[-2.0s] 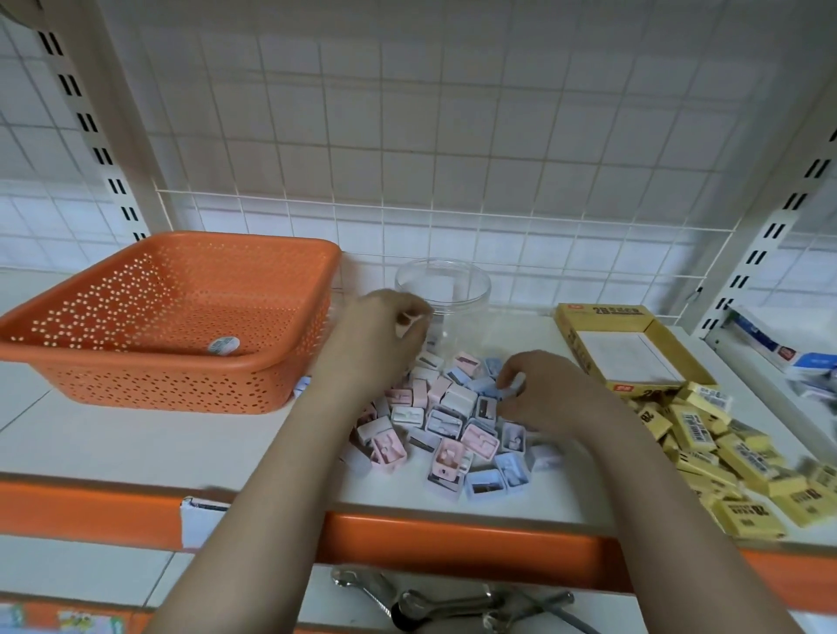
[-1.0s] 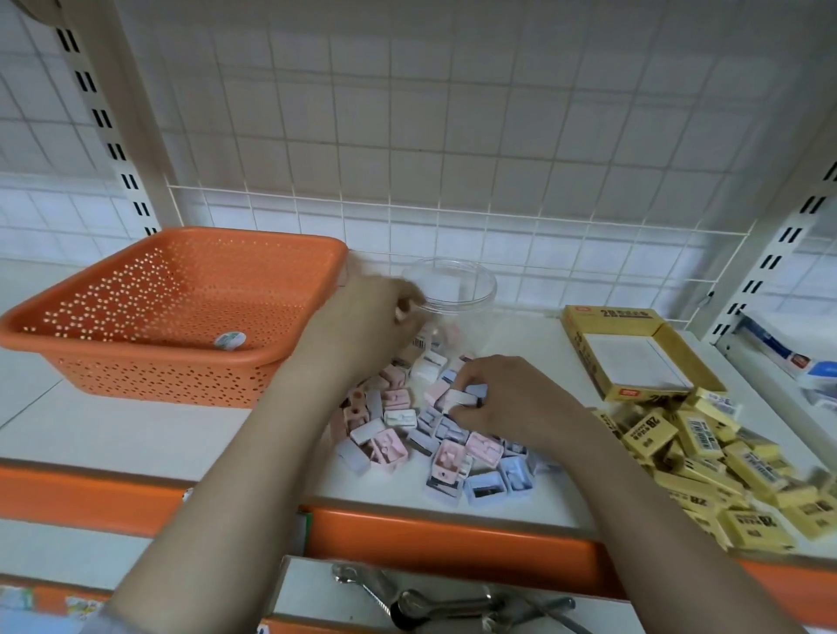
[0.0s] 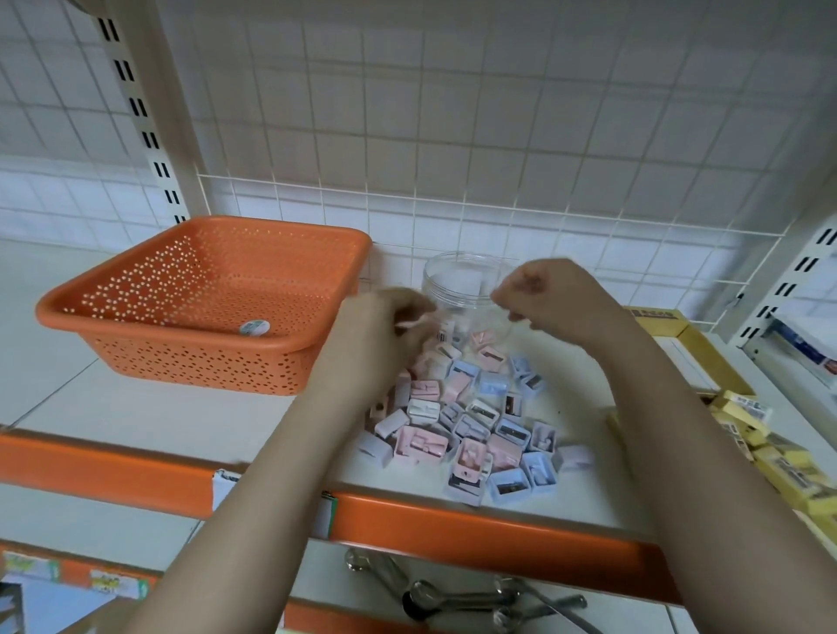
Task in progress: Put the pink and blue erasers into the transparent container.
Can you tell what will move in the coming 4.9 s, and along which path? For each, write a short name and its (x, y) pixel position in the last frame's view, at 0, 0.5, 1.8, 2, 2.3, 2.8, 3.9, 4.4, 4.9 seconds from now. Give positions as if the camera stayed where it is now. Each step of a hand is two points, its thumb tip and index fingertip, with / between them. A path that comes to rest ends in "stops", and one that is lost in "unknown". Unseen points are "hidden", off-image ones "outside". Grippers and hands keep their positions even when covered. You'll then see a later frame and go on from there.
pink sharpener: hidden hidden hidden hidden hidden hidden (454, 393) (451, 387) (484, 263)
pink sharpener: hidden hidden hidden hidden (440, 365) (485, 281) hidden hidden hidden
left hand: (439, 320)/(438, 302) (442, 325)/(449, 318) (432, 310)/(436, 311) (447, 358)/(439, 336) (440, 374)/(441, 362) (493, 266)/(484, 248) (513, 268)/(512, 271) (466, 404)/(471, 378) (496, 272)/(499, 250)
right hand: (487, 292)/(496, 303) (440, 421)/(442, 400) (474, 363)/(482, 355) (455, 406)/(460, 378) (474, 395)/(473, 387) (493, 344)/(499, 352) (524, 394)/(533, 375) (487, 242)/(490, 228) (490, 401)/(502, 392)

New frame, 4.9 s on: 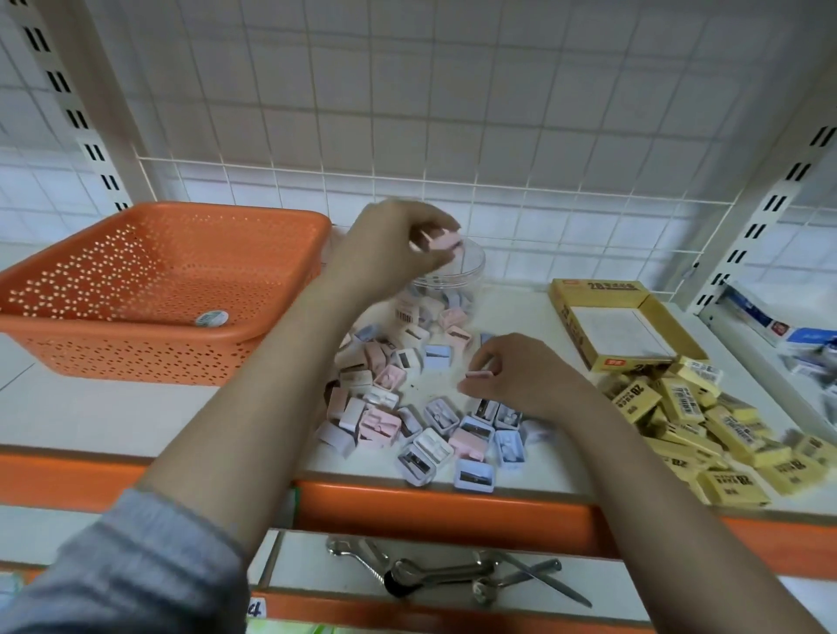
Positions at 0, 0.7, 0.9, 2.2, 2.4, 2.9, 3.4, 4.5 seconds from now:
white sharpener: (485, 409) (485, 409) (485, 409) (484, 404) (483, 403) (483, 379) hidden hidden
left hand: (455, 250)/(458, 226) (404, 368)/(397, 339) (401, 361)/(397, 330) (429, 252)/(433, 225) (436, 245)/(442, 233) (420, 377)/(400, 362) (412, 320)/(405, 310) (376, 365)/(388, 351)
right hand: (456, 380)/(468, 370) (442, 242)/(449, 249) (468, 318)/(478, 309) (464, 400)/(461, 371) (464, 415)/(456, 379) (461, 391)/(464, 377) (451, 210)/(464, 193) (457, 416)/(454, 386)

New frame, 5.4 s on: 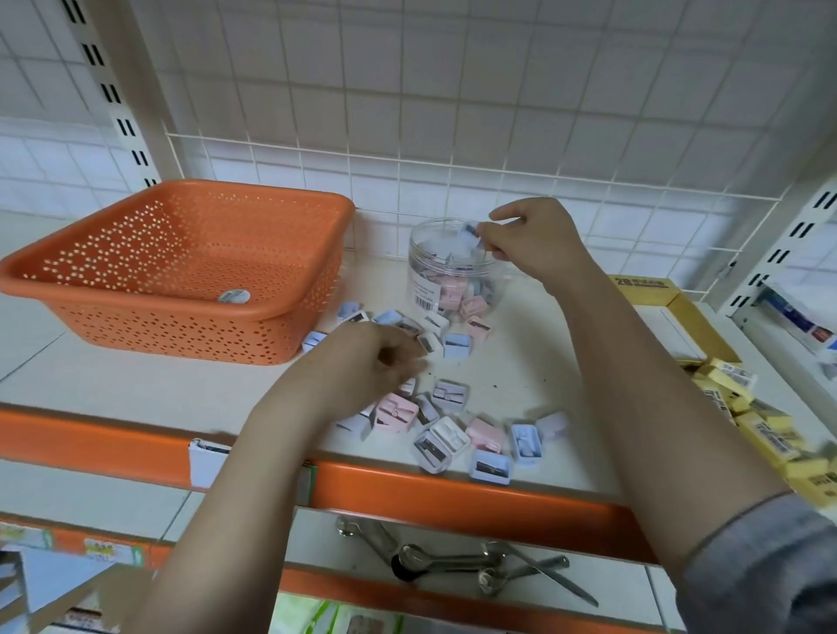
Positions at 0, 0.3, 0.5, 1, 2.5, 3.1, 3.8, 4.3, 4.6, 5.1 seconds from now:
blue sharpener: (490, 467) (490, 467) (490, 467) (490, 467) hidden (485, 434) (494, 426) (496, 417) hidden hidden
pink sharpener: (485, 435) (485, 435) (485, 435) (485, 435) (486, 433) (496, 393) hidden hidden hidden hidden
white sharpener: hidden hidden hidden hidden (477, 404) (477, 404) (477, 404) (477, 404) (490, 389) hidden
handful of pink and white sharpeners: hidden hidden hidden hidden hidden (363, 398) (363, 398) (363, 398) (363, 398) (384, 381)
left hand: (427, 367)/(428, 362) (417, 385)/(423, 361) (414, 388)/(423, 366) (475, 253)/(464, 246) (430, 309)/(448, 294) (425, 282)/(440, 278) (460, 384)/(475, 351) (474, 243)/(482, 219) (451, 263)/(457, 255) (436, 404)/(408, 337)
right hand: (474, 223)/(482, 220) (469, 311)/(469, 300) (483, 389)/(479, 364) (530, 436)/(531, 413) (458, 467)/(457, 420) (477, 376)/(488, 384) (484, 222)/(486, 221) (450, 412)/(481, 372) (462, 379)/(485, 369) (457, 174)/(479, 223)

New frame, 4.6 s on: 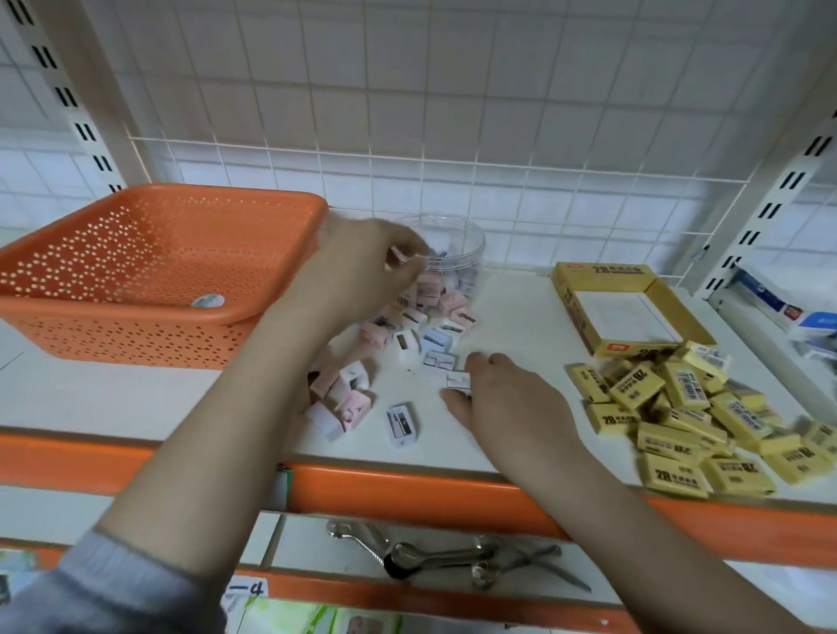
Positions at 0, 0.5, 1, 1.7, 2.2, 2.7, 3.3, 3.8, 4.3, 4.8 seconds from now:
handful of pink and white sharpeners: (339, 397) (360, 380) (386, 372) (429, 210) hidden hidden hidden hidden hidden hidden
handful of pastel sharpeners: hidden hidden hidden (444, 334) (444, 334) (435, 347) (443, 310) (432, 204) hidden hidden
left hand: (423, 258)/(430, 250) (408, 400)/(384, 334) (414, 373)/(393, 363) (449, 201)/(421, 229) (423, 225)/(415, 216) (375, 336)/(381, 326) (363, 366)/(365, 341) (367, 366)/(356, 365) (439, 196)/(418, 228) (402, 260)/(408, 259)
right hand: (440, 374)/(464, 363) (427, 168)/(452, 217) (472, 194)/(471, 217) (483, 316)/(486, 335) (411, 358)/(421, 305) (418, 346)/(449, 316) (428, 291)/(442, 302) (406, 198)/(423, 197) (400, 384)/(409, 325) (404, 381)/(417, 354)

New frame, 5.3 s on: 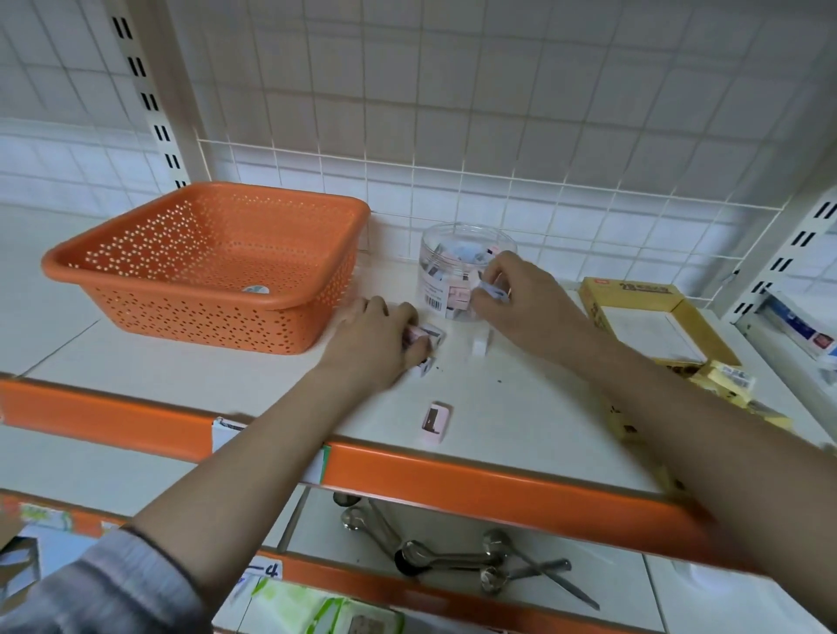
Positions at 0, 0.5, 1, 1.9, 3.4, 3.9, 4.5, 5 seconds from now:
transparent round container: (464, 271) (464, 271) (464, 271) (464, 271) (464, 271) (460, 278) (474, 285) (475, 294)
pale pink sharpener: (435, 420) (435, 420) (435, 420) (435, 420) (459, 390) hidden hidden hidden
handful of pastel sharpeners: (421, 337) (422, 335) (452, 223) hidden hidden hidden hidden hidden
pale blue sharpener: hidden hidden (431, 360) (446, 370) hidden hidden hidden hidden
left hand: (426, 336)/(411, 312) (435, 333)/(411, 312) (459, 216)/(440, 219) (431, 275)/(444, 265) (450, 247)/(449, 253) (430, 251)/(426, 253) (438, 242)/(439, 218) (504, 271)/(513, 250)
right hand: (470, 292)/(484, 290) (442, 209)/(457, 203) (475, 315)/(474, 297) (416, 368)/(455, 363) (447, 404)/(434, 387) (489, 260)/(485, 242) (528, 254)/(527, 249) (620, 269)/(596, 267)

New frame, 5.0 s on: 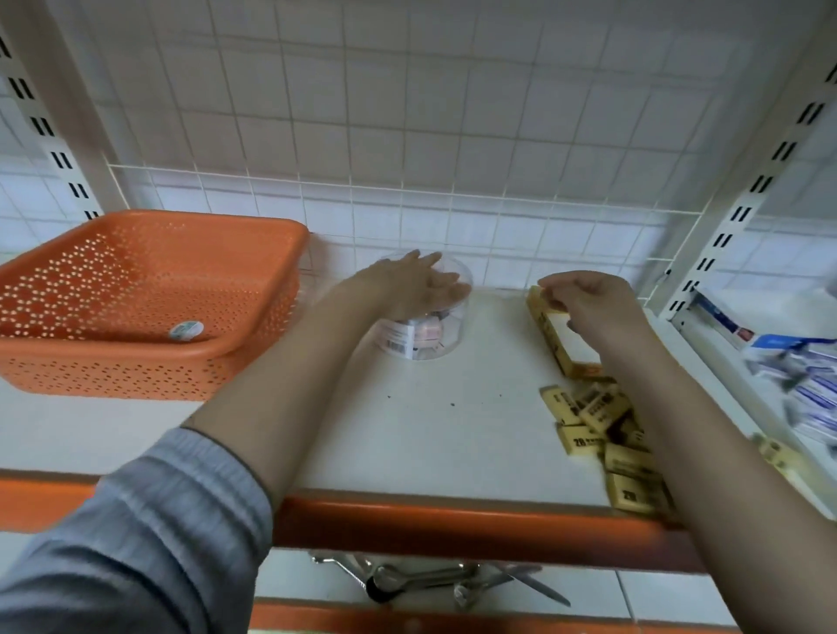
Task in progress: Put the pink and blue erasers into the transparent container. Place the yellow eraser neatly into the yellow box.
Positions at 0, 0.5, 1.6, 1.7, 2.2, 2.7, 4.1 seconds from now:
yellow 2B eraser: hidden (606, 409) (646, 354) (645, 355) (604, 295) (581, 294) (548, 308)
yellow 2B eraser: (666, 381) (666, 381) (666, 381) (666, 381) (670, 376) (692, 351) (717, 332)
left hand: (449, 291)/(457, 266) (577, 371)/(580, 361) (633, 350)/(654, 314) (629, 352)/(632, 310) (612, 282)/(595, 268) (580, 297)/(579, 281) (544, 311)/(548, 285)
right hand: (559, 283)/(536, 283) (716, 342)/(689, 340) (741, 373)/(727, 361) (738, 370)/(726, 361) (669, 378)/(665, 363) (696, 352)/(687, 335) (711, 343)/(712, 324)

